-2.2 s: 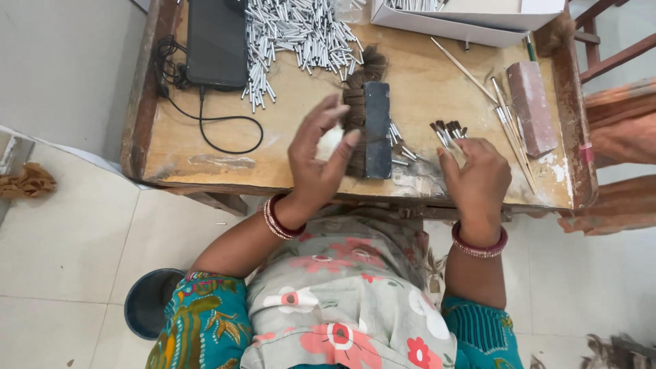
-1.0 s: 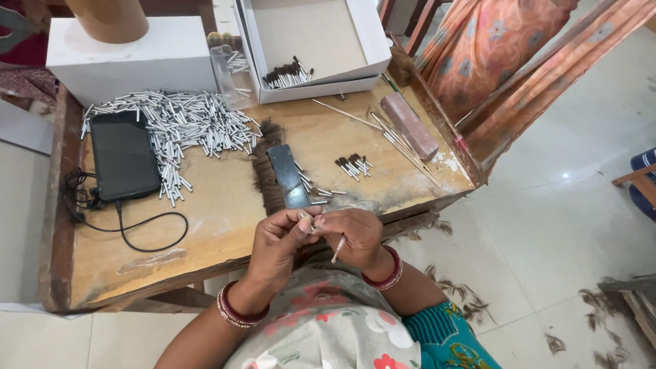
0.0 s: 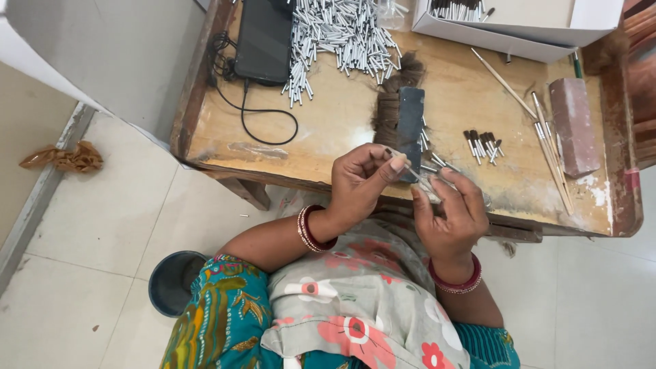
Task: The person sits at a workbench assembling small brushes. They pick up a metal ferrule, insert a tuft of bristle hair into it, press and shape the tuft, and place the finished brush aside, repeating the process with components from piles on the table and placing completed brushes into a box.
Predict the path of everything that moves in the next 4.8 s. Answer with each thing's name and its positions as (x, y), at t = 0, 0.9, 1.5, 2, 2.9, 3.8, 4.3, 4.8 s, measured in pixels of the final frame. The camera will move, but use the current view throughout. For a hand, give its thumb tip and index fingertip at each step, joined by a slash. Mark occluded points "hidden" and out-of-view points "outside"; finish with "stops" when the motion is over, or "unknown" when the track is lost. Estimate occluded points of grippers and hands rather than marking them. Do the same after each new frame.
thin wooden stick tool: (430, 193) (436, 241) (450, 126) (462, 156) hidden (445, 221) (454, 232) (456, 233)
small metal brush ferrule: (409, 169) (419, 194) (441, 167) (460, 143) stops
small metal brush ferrule: hidden hidden hidden (431, 144) (426, 168) (415, 185) (417, 199) (429, 196)
left hand: (398, 164)/(399, 163) (419, 199)/(415, 202) (385, 131)/(381, 110) (390, 150)/(393, 144) (388, 155)/(392, 153) (412, 193)/(412, 187) (403, 184)/(409, 186) (419, 200)/(424, 196)
right hand: (420, 186)/(432, 179) (421, 208)/(429, 207) (444, 129)/(447, 125) (439, 148)/(444, 147) (421, 199)/(434, 171) (418, 203)/(429, 192) (422, 209)/(431, 204) (428, 211)/(434, 205)

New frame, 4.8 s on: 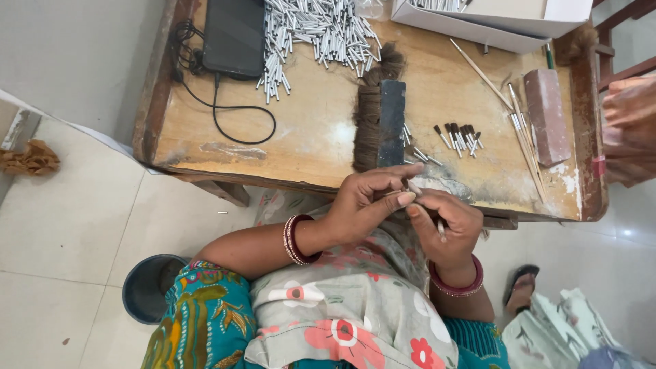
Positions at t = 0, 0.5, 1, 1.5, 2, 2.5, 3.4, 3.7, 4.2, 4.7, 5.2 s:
thin wooden stick tool: (441, 227) (411, 124) (435, 192) (432, 197) (429, 201) (439, 223) (415, 134) (426, 124) (432, 214) stops
small metal brush ferrule: hidden hidden (415, 161) (407, 173) (397, 171) (404, 196) hidden hidden hidden hidden hidden
left hand: (403, 195)/(408, 191) (364, 135)/(364, 122) (403, 168)/(406, 161) (388, 160)/(389, 157) (393, 174)/(390, 172) (391, 182)/(395, 183) (370, 138)/(365, 114) (371, 145)/(368, 127) (400, 177)/(409, 175) (397, 183)/(402, 183) (398, 186)/(405, 189)
right hand: (412, 206)/(418, 199) (410, 131)/(415, 129) (410, 173)/(443, 155) (418, 183)/(425, 177) (406, 194)/(418, 183) (409, 207)/(416, 200) (412, 135)/(417, 131) (418, 133)/(424, 133) (404, 195)/(414, 188) (405, 193)/(414, 190) (407, 190)/(424, 187)

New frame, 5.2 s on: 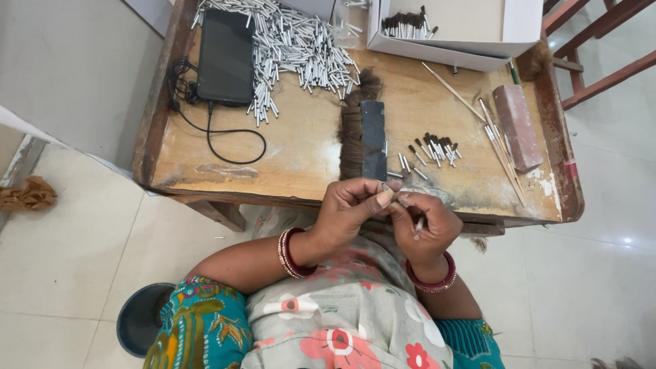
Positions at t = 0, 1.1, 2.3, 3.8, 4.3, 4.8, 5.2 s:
thin wooden stick tool: (419, 223) (404, 204) (407, 226) (423, 237) (417, 255) (425, 155) (397, 151)
small metal brush ferrule: (394, 195) (379, 187) (381, 191) (387, 207) (391, 214) hidden hidden
left hand: (383, 196)/(391, 199) (369, 185)/(373, 179) (375, 191)/(384, 190) (374, 199)/(379, 201) (385, 210)/(385, 211) (349, 152)/(343, 134) (350, 155)/(347, 141)
right hand: (392, 200)/(407, 196) (387, 192)/(394, 192) (383, 193)/(394, 194) (391, 215)/(396, 208) (391, 220)/(397, 219) (416, 155)/(424, 151) (398, 156)/(403, 152)

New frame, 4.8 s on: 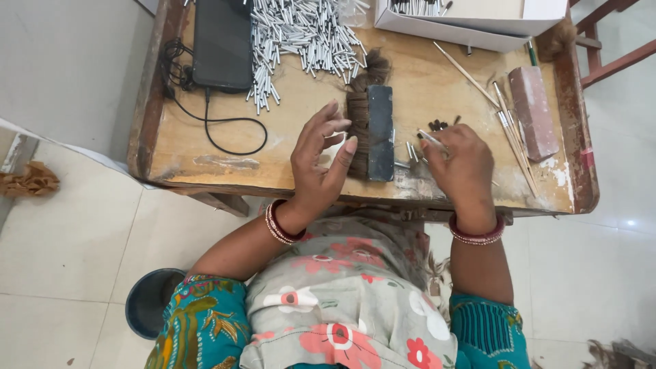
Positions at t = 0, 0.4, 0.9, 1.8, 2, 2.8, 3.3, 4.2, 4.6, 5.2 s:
thin wooden stick tool: (434, 141) (404, 137) (411, 162) (429, 222) (430, 222) (457, 150) (415, 154) hidden hidden (431, 219)
small metal brush ferrule: hidden hidden (401, 167) (397, 188) (397, 197) (447, 146) hidden hidden hidden hidden
small metal brush ferrule: hidden hidden hidden hidden hidden hidden hidden (402, 174) (383, 166) (397, 196)
left hand: (352, 141)/(346, 120) (354, 143)/(351, 128) (377, 161)/(381, 157) (391, 197)/(394, 191) (384, 189)/(390, 188) (370, 144)/(362, 118) (360, 138)/(359, 124) (383, 162)/(386, 159) (383, 171)/(382, 171) (386, 184)/(389, 188)
right hand: (424, 142)/(432, 137) (405, 143)/(411, 138) (395, 186)/(414, 156) (401, 203)/(408, 196) (402, 206)/(409, 199) (445, 151)/(450, 146) (413, 157)/(420, 152) (414, 181)/(419, 178) (399, 189)/(413, 179) (402, 208)/(408, 200)

